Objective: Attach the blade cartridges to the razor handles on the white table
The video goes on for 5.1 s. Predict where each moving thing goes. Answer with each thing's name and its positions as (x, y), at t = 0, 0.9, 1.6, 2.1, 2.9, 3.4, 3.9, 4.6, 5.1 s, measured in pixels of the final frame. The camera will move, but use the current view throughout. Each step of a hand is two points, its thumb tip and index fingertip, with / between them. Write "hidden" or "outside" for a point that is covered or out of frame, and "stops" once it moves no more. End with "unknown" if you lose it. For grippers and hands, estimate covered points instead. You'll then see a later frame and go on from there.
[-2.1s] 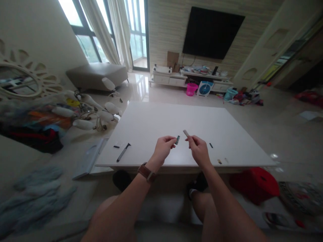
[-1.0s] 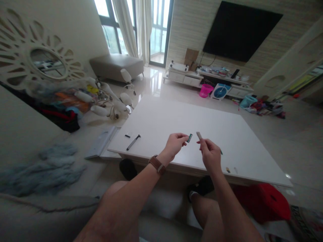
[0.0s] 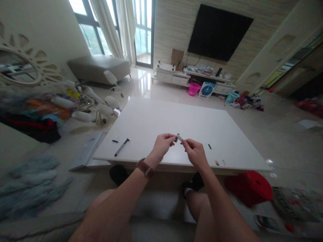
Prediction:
right hand: (183, 139)/(182, 145) (182, 142)/(180, 147) (184, 142)/(180, 146) (186, 139)/(183, 142) (185, 140)/(182, 143) (185, 140)/(181, 142) (186, 138)/(183, 141) (182, 143)/(179, 147) (179, 145)/(177, 149)

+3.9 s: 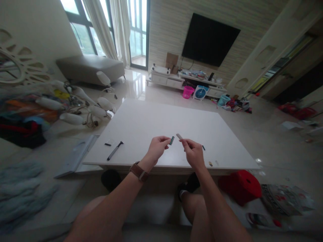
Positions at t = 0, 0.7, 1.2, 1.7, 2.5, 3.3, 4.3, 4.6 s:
beige toothbrush: (185, 144) (179, 148) (177, 150) (185, 146) hidden (183, 147) stops
left hand: (172, 139)/(173, 141) (171, 137)/(171, 139) (171, 137)/(171, 139) (176, 142)/(176, 144) (176, 143)/(175, 143) (176, 144)/(175, 143) (177, 142)/(177, 145) (178, 143)/(178, 146)
right hand: (181, 140)/(178, 143) (177, 145)/(174, 149) (174, 146)/(172, 151) (177, 139)/(175, 139) unknown

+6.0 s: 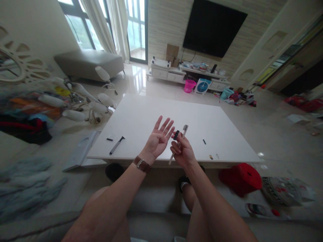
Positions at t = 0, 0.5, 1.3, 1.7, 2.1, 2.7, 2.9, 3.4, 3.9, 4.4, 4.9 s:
left hand: (165, 141)/(162, 115) (165, 141)/(164, 116) (166, 138)/(163, 130) (166, 134)/(158, 139) (167, 134)/(158, 139) (167, 133)/(157, 139) (167, 133)/(157, 139) (163, 133)/(154, 136) (168, 130)/(168, 129) (182, 133)/(183, 135) (179, 133)/(178, 134)
right hand: (178, 134)/(176, 134) (174, 136)/(172, 136) (175, 136)/(173, 137) (175, 137)/(174, 137) (176, 137)/(174, 137) (175, 137)/(174, 138) (175, 137)/(173, 138) (175, 137)/(174, 138) (174, 134)/(173, 135) (181, 133)/(182, 136) (178, 133)/(179, 136)

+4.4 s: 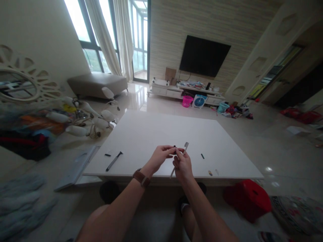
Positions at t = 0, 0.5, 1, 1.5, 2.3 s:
left hand: (177, 149)/(179, 150) (174, 149)/(173, 150) (175, 149)/(176, 150) (175, 149)/(175, 150) (176, 148)/(171, 150)

